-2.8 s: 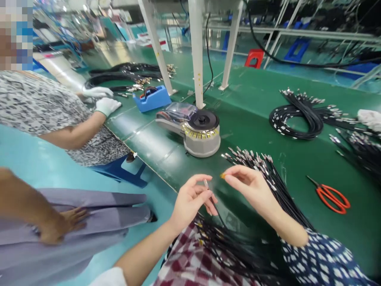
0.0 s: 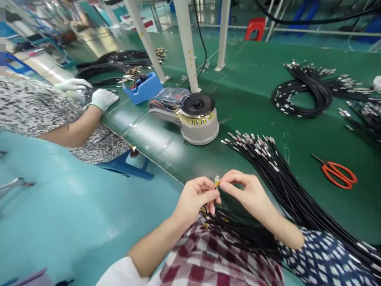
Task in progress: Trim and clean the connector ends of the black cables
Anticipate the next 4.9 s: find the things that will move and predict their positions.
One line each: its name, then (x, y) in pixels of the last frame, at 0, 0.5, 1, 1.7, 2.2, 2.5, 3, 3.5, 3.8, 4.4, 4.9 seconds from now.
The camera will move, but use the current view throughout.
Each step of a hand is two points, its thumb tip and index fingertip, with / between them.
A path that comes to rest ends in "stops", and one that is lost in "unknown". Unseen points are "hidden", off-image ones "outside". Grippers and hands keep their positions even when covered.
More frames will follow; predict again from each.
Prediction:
black cable with metal connector: (217, 207) (220, 209) (217, 205) (219, 210) (219, 214) (221, 222) (206, 203) hidden hidden hidden hidden
black cable with metal connector: hidden hidden hidden hidden hidden hidden hidden (218, 206) (220, 207) (219, 197) (223, 202)
small yellow tape piece: (217, 184) (221, 185) (217, 180) (217, 184) (212, 182) (209, 181) (206, 180) hidden hidden hidden hidden
left hand: (221, 190)/(214, 191) (220, 189)/(218, 194) (220, 184)/(218, 189) (220, 187)/(216, 192) (220, 189)/(217, 195) (221, 190)/(221, 194) (209, 182)/(207, 184) (209, 192)/(209, 195) (218, 182)/(220, 181) (217, 173)/(217, 173) (217, 178)/(220, 170)
right hand: (219, 182)/(219, 188) (219, 181)/(220, 187) (218, 178)/(221, 185) (225, 173)/(221, 176) (213, 190)/(219, 188) (217, 191)/(220, 190) (260, 158)/(255, 155) (252, 154)/(253, 155) (256, 155)/(254, 154) (253, 155)/(247, 146) (233, 169)/(234, 163)

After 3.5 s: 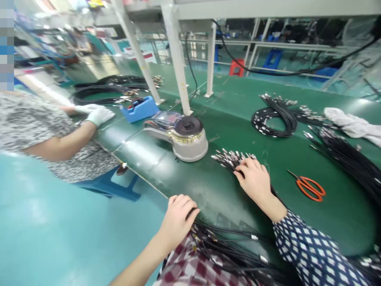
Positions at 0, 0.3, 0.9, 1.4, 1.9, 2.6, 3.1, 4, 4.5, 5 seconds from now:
black cable with metal connector: (205, 224) (208, 224) (206, 212) (209, 217) (211, 219) (210, 219) (213, 222) (213, 222) (212, 221) (210, 221)
small yellow tape piece: hidden hidden hidden (216, 185) (210, 198) (215, 195) (209, 198) (208, 200) stops
left hand: (197, 209)/(197, 212) (205, 197)/(208, 196) (204, 189)/(204, 189) (204, 193)/(207, 185) (206, 198)/(209, 195) (206, 196)/(200, 188) (211, 202)/(208, 193) (210, 203)/(208, 193) (206, 197)/(206, 194) (203, 196)/(203, 192)
right hand: (236, 170)/(237, 171) (238, 170)/(237, 170) (237, 170)/(232, 163) (217, 184)/(219, 178) (211, 200)/(215, 190) (215, 195)/(222, 191) (210, 199)/(217, 191) (208, 198)/(216, 192) (208, 200)/(215, 193) (206, 197)/(207, 200)

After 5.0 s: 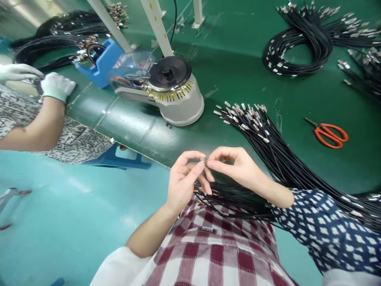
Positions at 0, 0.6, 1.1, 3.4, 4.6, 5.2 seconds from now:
bundle of black cables: (281, 157) (281, 157) (281, 157) (281, 157) (253, 127) (251, 138)
left hand: (203, 162)/(203, 157) (208, 167)/(205, 172) (212, 169)/(208, 174) (203, 149)/(204, 148) (228, 131)/(228, 123) (227, 126)/(235, 113)
right hand: (207, 163)/(208, 166) (206, 162)/(207, 166) (204, 162)/(208, 168) (233, 135)/(233, 118) (248, 139)/(264, 114) (251, 146)/(249, 125)

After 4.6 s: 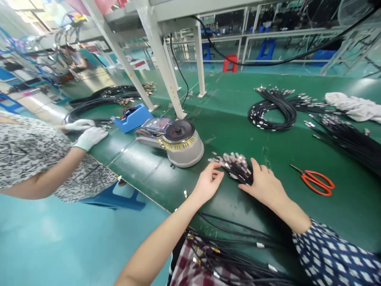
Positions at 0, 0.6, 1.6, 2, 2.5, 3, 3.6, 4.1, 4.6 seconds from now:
bundle of black cables: (243, 173) (237, 185) (239, 191) (234, 186) (232, 185) (236, 183) (231, 181) (259, 200) (259, 200)
black cable with metal connector: hidden hidden hidden hidden hidden hidden hidden (237, 219) (229, 212)
left hand: (223, 175)/(222, 168) (220, 173)/(225, 164) (234, 174)/(238, 168) (211, 177)/(212, 173) (219, 176)/(218, 175) (211, 180)/(209, 181) (209, 192)/(209, 193) (228, 209)/(228, 210) (215, 202)/(213, 204)
right hand: (242, 183)/(252, 161) (244, 192)/(239, 171) (243, 192)/(237, 174) (243, 193)/(236, 174) (241, 190)/(236, 173) (236, 190)/(237, 174) (233, 187)/(235, 188) (234, 222)/(232, 223) (224, 218)/(225, 216)

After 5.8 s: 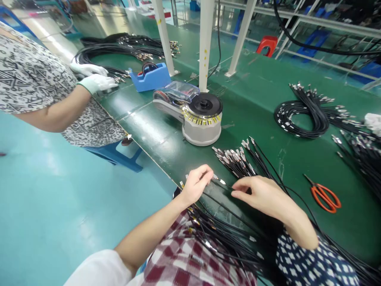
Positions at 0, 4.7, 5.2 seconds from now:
left hand: (213, 171)/(211, 180) (218, 175)/(219, 176) (227, 182)/(226, 171)
right hand: (231, 189)/(232, 192) (229, 182)/(225, 184) (234, 184)/(228, 187)

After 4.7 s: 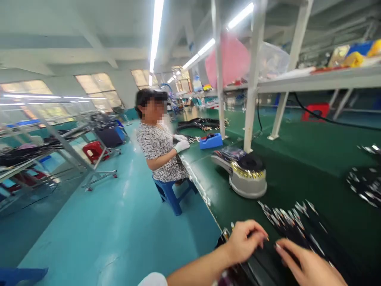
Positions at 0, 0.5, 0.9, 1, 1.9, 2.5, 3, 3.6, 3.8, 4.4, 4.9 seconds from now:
black cable with metal connector: (274, 248) (279, 243) outside outside (302, 281) (293, 274) (295, 277) (297, 277) (295, 277) outside outside
left hand: (263, 229)/(266, 234) (274, 237)/(273, 226) (285, 244)/(285, 245) (283, 243)/(280, 240) (277, 247)/(275, 245) (276, 246)/(274, 246) (277, 247)/(275, 248) (280, 247)/(275, 248) (279, 246)/(275, 247) (279, 243)/(275, 242) (300, 254)/(303, 259)
right hand: (279, 245)/(275, 248) (284, 246)/(279, 250) outside outside outside outside outside outside outside outside outside

